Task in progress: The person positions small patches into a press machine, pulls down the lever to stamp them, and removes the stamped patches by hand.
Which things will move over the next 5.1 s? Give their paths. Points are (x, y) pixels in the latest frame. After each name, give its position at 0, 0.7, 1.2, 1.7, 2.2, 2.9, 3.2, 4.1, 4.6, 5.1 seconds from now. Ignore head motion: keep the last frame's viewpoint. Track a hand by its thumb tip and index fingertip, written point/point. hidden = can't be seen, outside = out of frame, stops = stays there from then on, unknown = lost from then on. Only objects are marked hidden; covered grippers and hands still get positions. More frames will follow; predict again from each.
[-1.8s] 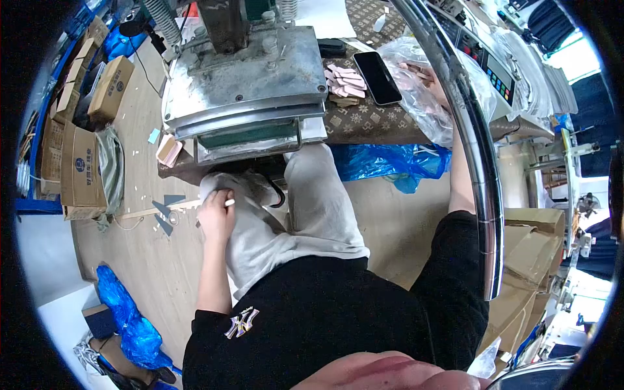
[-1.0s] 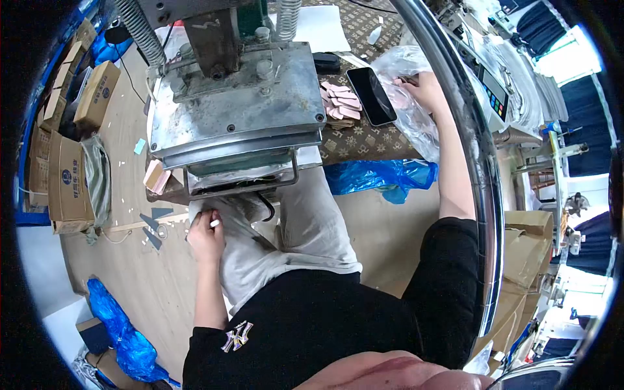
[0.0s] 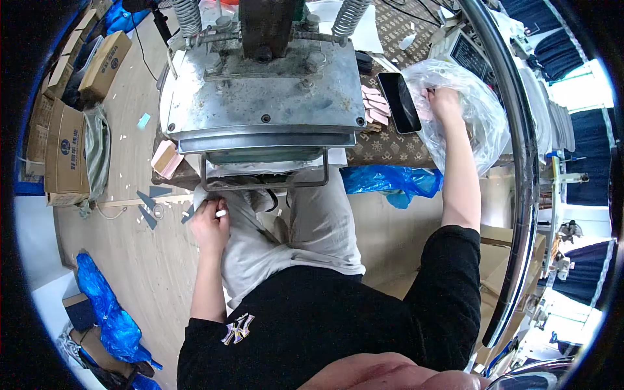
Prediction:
white-handled metal pick tool: (220, 214) (224, 215) (223, 217) (226, 220) (223, 218) (228, 309) (150, 364) outside outside (236, 229)
clear plastic bag of patches: (460, 115) (458, 118) (450, 130) (460, 145) stops
chrome press lever: (523, 146) (523, 146) (523, 146) (523, 146) (523, 146) (523, 146) (523, 146) (523, 146) (523, 146) (525, 200)
left hand: (220, 205)/(219, 202) (226, 209)/(223, 208) (226, 209)/(223, 208) (230, 210)/(226, 210) (228, 208)/(224, 210) (258, 287)/(253, 273) outside outside outside (244, 211)/(241, 192)
right hand: (424, 92)/(433, 87) (447, 115)/(447, 107) (451, 145)/(457, 127) (394, 152)/(409, 132) (375, 126)/(380, 102) (309, 231)/(307, 221) (303, 229)/(301, 218) (292, 235)/(290, 224) (294, 239)/(291, 231) (485, 330)/(530, 292)

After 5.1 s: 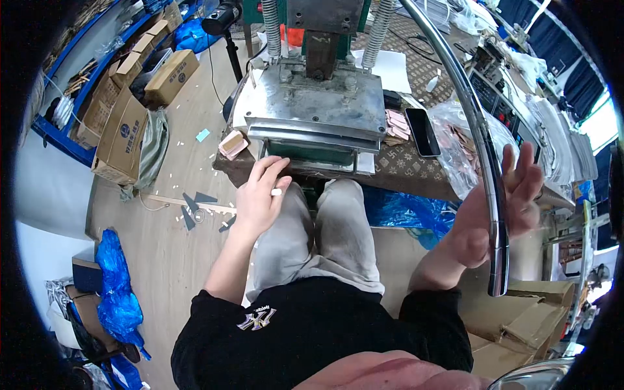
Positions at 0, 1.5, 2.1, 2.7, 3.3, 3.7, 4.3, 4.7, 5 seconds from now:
white-handled metal pick tool: (276, 192) (284, 183) stops
chrome press lever: (478, 127) (474, 116) (491, 149) stops
left hand: (286, 179)/(287, 164) (294, 166)/(291, 163) stops
right hand: (478, 240)/(516, 204) (472, 246)/(496, 209) (419, 309)/(388, 324) (371, 340)/(330, 337) (349, 344)/(317, 345) (421, 319)/(361, 347) (404, 359)/(358, 358) (426, 364)/(383, 361) (426, 360)/(384, 346)

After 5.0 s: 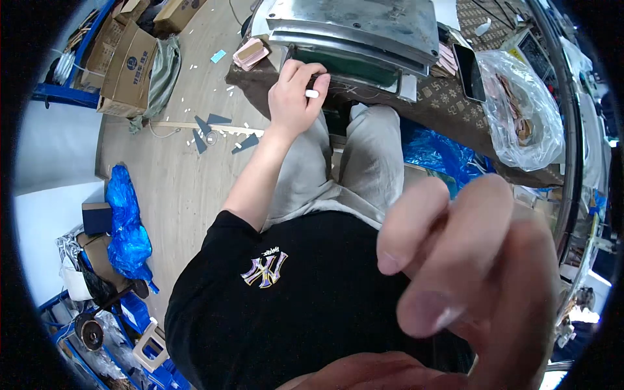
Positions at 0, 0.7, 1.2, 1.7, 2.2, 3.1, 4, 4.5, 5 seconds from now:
white-handled metal pick tool: (311, 94) (297, 103) (121, 171) (133, 271) (126, 225) (318, 99) (310, 101) (288, 108) (349, 86)
chrome press lever: (572, 119) (557, 97) (568, 100) (569, 114) (569, 102) (565, 84) hidden hidden hidden
left hand: (327, 77)/(322, 72) (323, 81)/(324, 64) (219, 389)/(219, 380) outside outside (321, 89)/(324, 69) (317, 93)/(324, 78) (312, 92)/(317, 68) (357, 76)/(362, 58)
right hand: (465, 351)/(431, 333) (554, 237)/(568, 205) (571, 234)/(598, 218) (560, 209)/(578, 193) (556, 210)/(581, 196) (561, 234)/(589, 203) unknown

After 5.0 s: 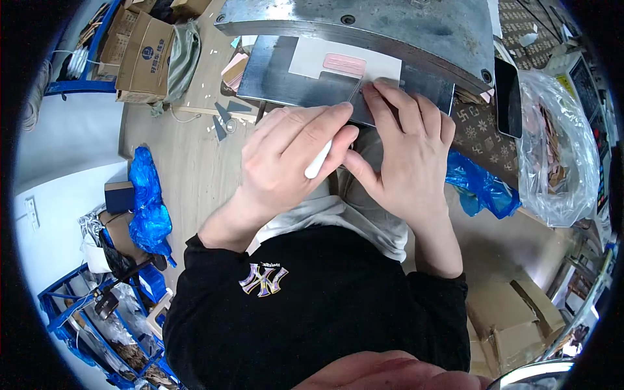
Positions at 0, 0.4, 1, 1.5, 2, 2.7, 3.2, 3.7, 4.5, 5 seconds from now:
white-handled metal pick tool: (325, 151) (322, 137) (319, 116) (329, 153) (281, 160) (174, 208) (163, 239) (170, 232) (172, 228) (174, 222)
pink rectangular patch: (344, 64) (344, 64) (345, 65) (344, 61) (340, 64) (260, 201) (254, 213) (245, 223) (249, 212) (251, 207)
right hand: (343, 152)/(373, 93) (347, 151)/(373, 94) (344, 151)/(373, 92) (349, 149)/(372, 92) (348, 141)/(367, 78) (276, 235)/(276, 206) (268, 238)/(250, 233) (261, 250)/(234, 245) (270, 229)/(252, 225) (272, 226)/(255, 215)

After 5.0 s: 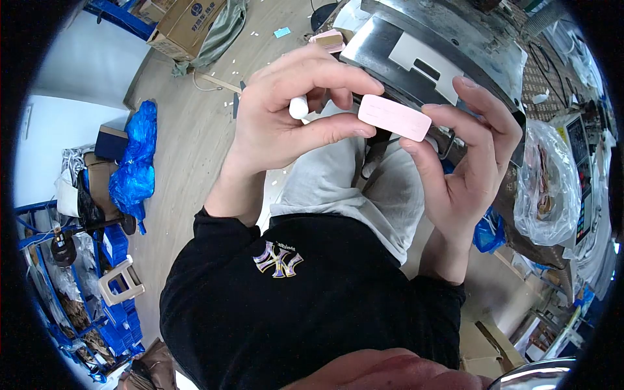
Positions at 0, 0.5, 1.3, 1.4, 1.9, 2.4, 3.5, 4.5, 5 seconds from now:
white-handled metal pick tool: (298, 106) (299, 105) (306, 110) (303, 112) (310, 118) (316, 117) hidden (320, 104) (322, 105)
pink rectangular patch: (395, 117) (398, 116) (396, 121) (394, 121) (394, 126) (391, 125) (388, 113) (385, 107) (386, 107)
left hand: (362, 137)/(370, 86) (367, 132)/(374, 85) (369, 130)/(380, 96) (367, 130)/(377, 96) (366, 135)/(377, 102) (363, 133)/(372, 106) unknown
right hand: (405, 139)/(428, 110) (409, 137)/(431, 110) (410, 143)/(430, 118) (415, 146)/(426, 126) (417, 150)/(413, 143) (414, 144)/(411, 139) (410, 129)/(407, 126) (408, 125)/(405, 122) (404, 125)/(403, 122)

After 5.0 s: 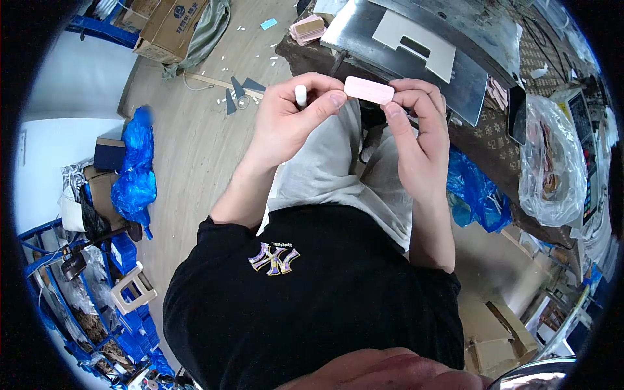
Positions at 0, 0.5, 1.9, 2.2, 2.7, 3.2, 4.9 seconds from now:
white-handled metal pick tool: (301, 96) (287, 56) (291, 29) (383, 55) (391, 73) (396, 74) hidden
pink rectangular patch: (370, 91) (415, 91) (494, 121) (482, 125) stops
pink rectangular patch: hidden hidden (302, 26) (395, 57) (397, 56) (405, 60) (412, 45)
left hand: (339, 98)/(343, 92) (322, 56)/(319, 43) (320, 25)/(318, 16) (384, 48)/(405, 38) (391, 69)/(411, 46) (396, 72)/(410, 50) unknown
right hand: (392, 108)/(390, 105) (433, 109)/(431, 109) (499, 136)/(494, 134) (488, 133)/(489, 136) (443, 107)/(455, 80) (421, 88)/(434, 58) unknown

